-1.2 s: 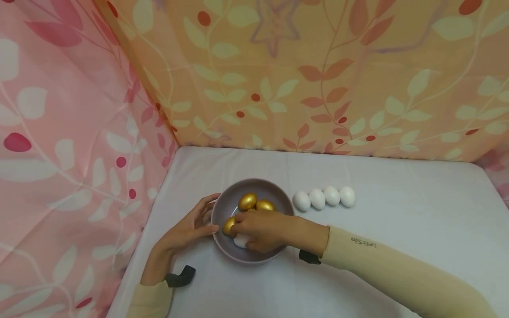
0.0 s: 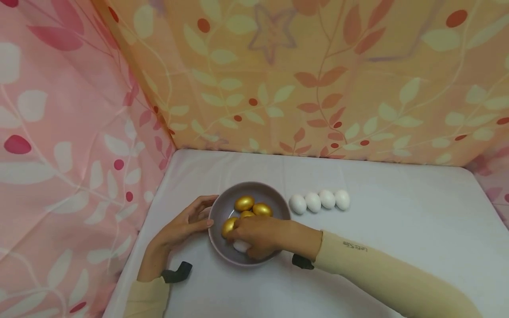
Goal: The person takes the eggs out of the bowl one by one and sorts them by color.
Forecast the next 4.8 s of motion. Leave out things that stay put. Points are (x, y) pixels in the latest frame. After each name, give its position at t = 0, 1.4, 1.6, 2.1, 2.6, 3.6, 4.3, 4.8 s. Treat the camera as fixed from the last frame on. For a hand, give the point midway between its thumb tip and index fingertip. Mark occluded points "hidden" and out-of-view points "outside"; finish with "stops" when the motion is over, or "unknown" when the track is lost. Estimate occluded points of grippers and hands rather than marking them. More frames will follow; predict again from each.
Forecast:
white egg: (242, 246) (253, 222) (260, 215) (282, 206) (303, 197) (342, 191) (355, 192) (359, 195)
right hand: (240, 249) (248, 225) (256, 218) (280, 208) (302, 200) (341, 190) (353, 190) (358, 193)

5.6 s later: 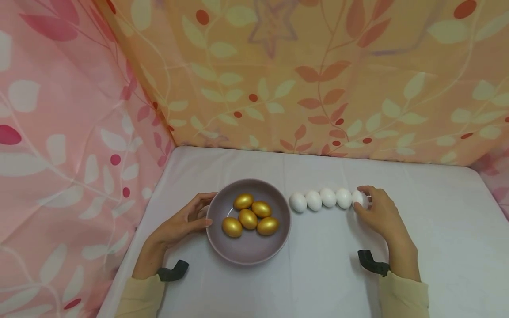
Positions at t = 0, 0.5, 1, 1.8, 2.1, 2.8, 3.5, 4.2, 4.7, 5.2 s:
golden egg: (261, 208) (261, 208) (261, 208) (261, 208) (261, 208) (258, 209) (256, 212) (258, 212) (254, 211) (251, 212)
right hand: (358, 198) (361, 191) (334, 182) (274, 191) (258, 198) (251, 213) (254, 215) (255, 216) (250, 215) (248, 214)

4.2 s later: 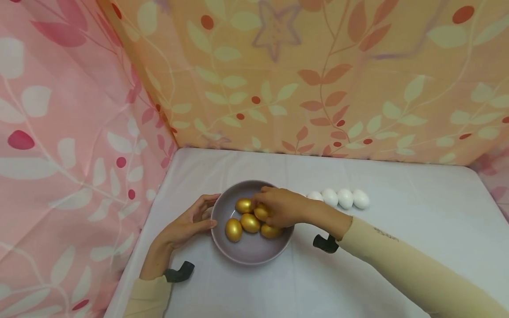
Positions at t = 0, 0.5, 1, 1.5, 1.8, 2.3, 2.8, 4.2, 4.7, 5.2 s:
golden egg: (262, 213) (258, 212) (256, 212) (269, 210) (280, 207) (297, 213) (310, 223) (310, 231) stops
right hand: (259, 216) (254, 215) (252, 215) (266, 213) (278, 211) (297, 214) (307, 224) (308, 227) (300, 216) (276, 205)

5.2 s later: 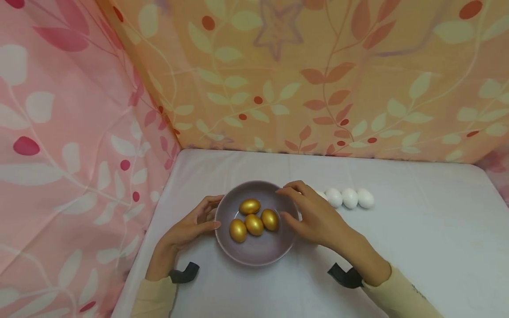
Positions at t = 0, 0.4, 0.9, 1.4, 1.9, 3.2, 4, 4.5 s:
golden egg: (250, 207) (250, 207) (247, 207) (245, 209) (242, 210) (257, 203) (278, 203) (296, 207)
right hand: (279, 206) (253, 204) (243, 212) (241, 214) (238, 214) (253, 205) (276, 206) (296, 210)

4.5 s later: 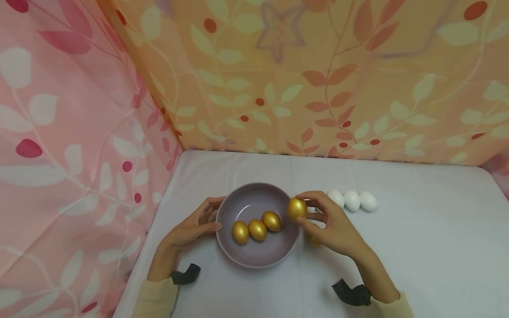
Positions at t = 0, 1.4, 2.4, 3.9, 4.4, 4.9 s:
golden egg: (297, 209) (333, 229) (331, 235) hidden hidden hidden
right hand: (297, 212) (331, 230) (329, 236) (268, 213) (264, 225) (264, 224)

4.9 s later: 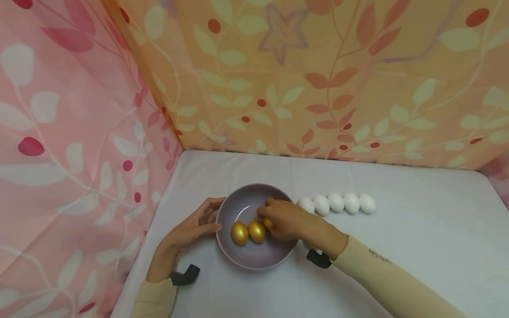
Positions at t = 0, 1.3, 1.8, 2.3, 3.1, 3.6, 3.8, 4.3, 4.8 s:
golden egg: (269, 223) (270, 213) (277, 213) (293, 211) (322, 219) (337, 224) (344, 226) (350, 229) (349, 234)
right hand: (265, 225) (265, 216) (274, 217) (292, 214) (322, 221) (337, 224) (343, 226) (350, 229) (347, 233)

